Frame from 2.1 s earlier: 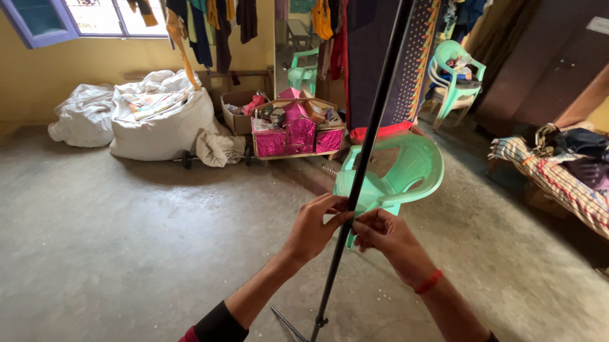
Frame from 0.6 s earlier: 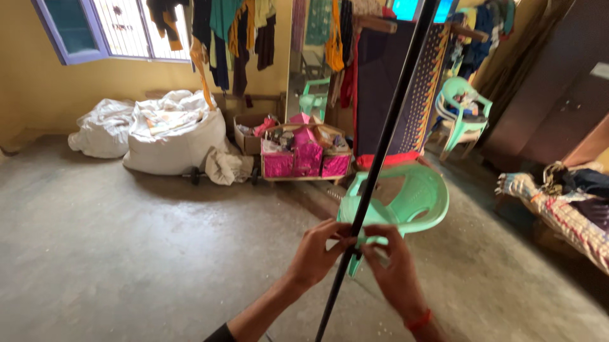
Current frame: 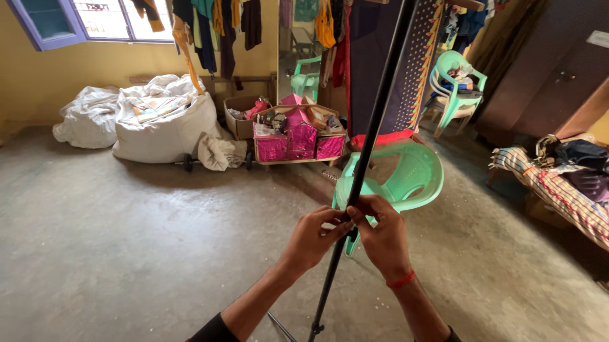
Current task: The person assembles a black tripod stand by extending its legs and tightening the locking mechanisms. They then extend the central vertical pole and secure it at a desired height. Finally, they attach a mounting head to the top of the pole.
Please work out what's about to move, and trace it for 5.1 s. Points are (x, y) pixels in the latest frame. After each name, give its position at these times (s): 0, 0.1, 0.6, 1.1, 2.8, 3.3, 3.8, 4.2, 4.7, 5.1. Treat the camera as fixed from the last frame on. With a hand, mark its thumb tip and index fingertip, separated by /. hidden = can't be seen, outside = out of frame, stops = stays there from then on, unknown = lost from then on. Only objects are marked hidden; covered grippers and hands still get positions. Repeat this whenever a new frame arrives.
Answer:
black telescopic tripod stand: (347, 222) (348, 223) (347, 222) (351, 224) (386, 138) (387, 131) (389, 125) (361, 233) stops
right hand: (350, 210)/(351, 200) (350, 209)/(352, 200) (360, 180)/(362, 170) (382, 128)/(382, 119) (374, 217)/(376, 202) unknown

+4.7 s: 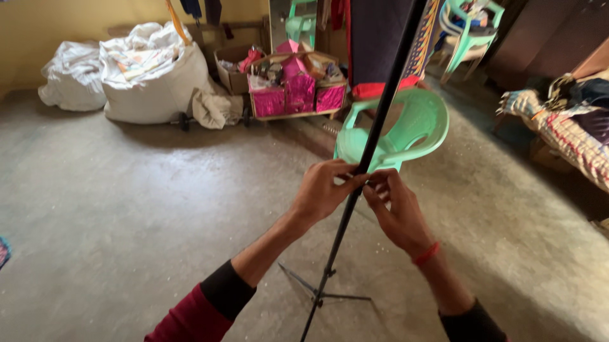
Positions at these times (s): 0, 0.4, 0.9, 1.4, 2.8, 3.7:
black telescopic tripod stand: (359, 182) (361, 181) (362, 181) (362, 180) (416, 24) outside
left hand: (364, 178)/(364, 166) (365, 176)/(367, 166) (368, 175)/(369, 166) (368, 175)/(367, 167) outside unknown
right hand: (369, 189)/(372, 185) (376, 177)/(370, 192) (369, 191)/(376, 177) (372, 185)/(372, 186) outside unknown

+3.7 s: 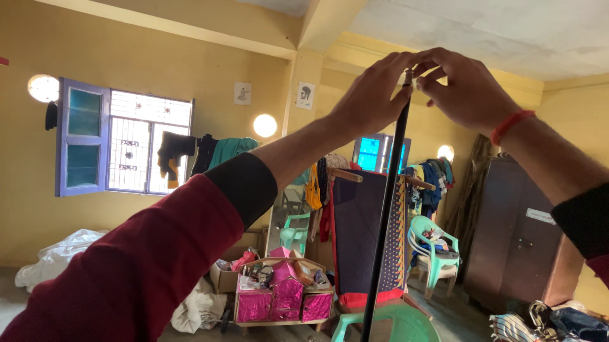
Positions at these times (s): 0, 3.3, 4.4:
black telescopic tripod stand: (381, 242) outside outside
left hand: (408, 92)/(416, 59) (406, 319)/(411, 292) outside
right hand: (423, 83)/(415, 60) outside outside

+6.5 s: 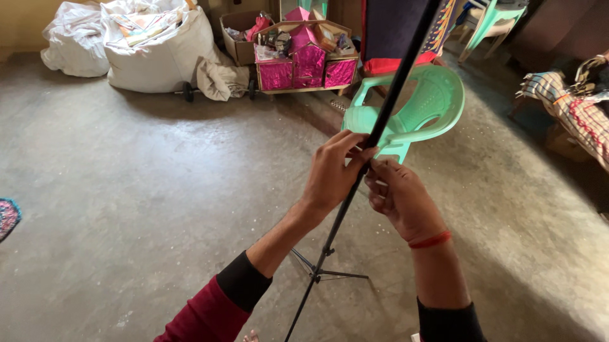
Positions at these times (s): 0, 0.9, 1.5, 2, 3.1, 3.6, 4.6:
left hand: (373, 149)/(371, 139) (376, 148)/(375, 137) (377, 149)/(377, 139) (377, 150)/(377, 140) (377, 150)/(378, 139) (378, 150)/(378, 129) (381, 150)/(381, 130)
right hand: (378, 161)/(371, 171) (386, 156)/(378, 160) (387, 154)/(378, 165) (388, 153)/(381, 167) (384, 159)/(383, 156) (381, 167)/(383, 159) (385, 166)/(391, 151)

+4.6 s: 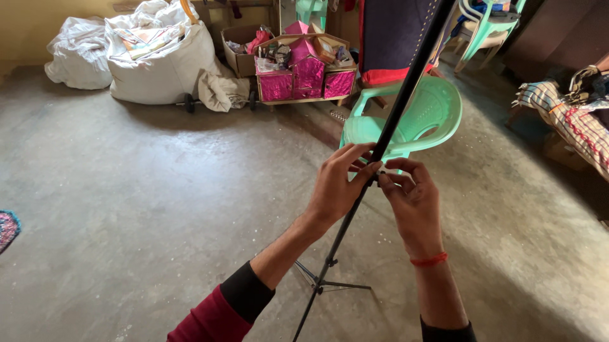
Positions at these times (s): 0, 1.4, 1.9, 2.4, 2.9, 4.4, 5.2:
left hand: (379, 164)/(379, 144) (379, 164)/(380, 147) (379, 163)/(379, 146) (378, 162)/(377, 146) (378, 166)/(378, 150) (377, 173)/(375, 160) (375, 186)/(373, 164)
right hand: (383, 179)/(389, 164) (391, 170)/(378, 181) (388, 169)/(380, 178) (387, 174)/(381, 172) (383, 179)/(386, 168) (446, 29)/(448, 22) (413, 71)/(415, 73)

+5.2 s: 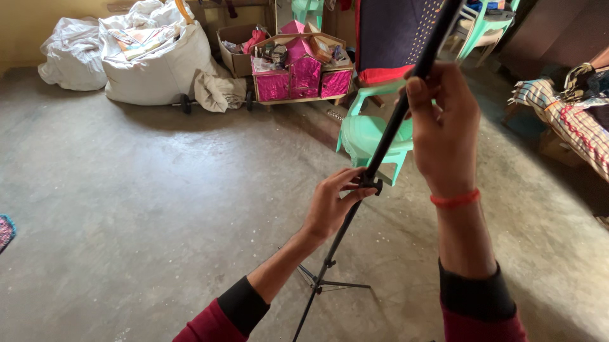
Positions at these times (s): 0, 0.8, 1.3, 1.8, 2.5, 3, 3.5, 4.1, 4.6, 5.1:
right hand: (410, 77)/(413, 79) (377, 160)/(379, 156) (449, 26)/(451, 23) (443, 8)/(437, 13) (392, 113)/(392, 110) (377, 164)/(379, 156) (407, 116)/(419, 95) (392, 114)/(398, 110) (381, 141)/(386, 136) (368, 177)/(369, 170)

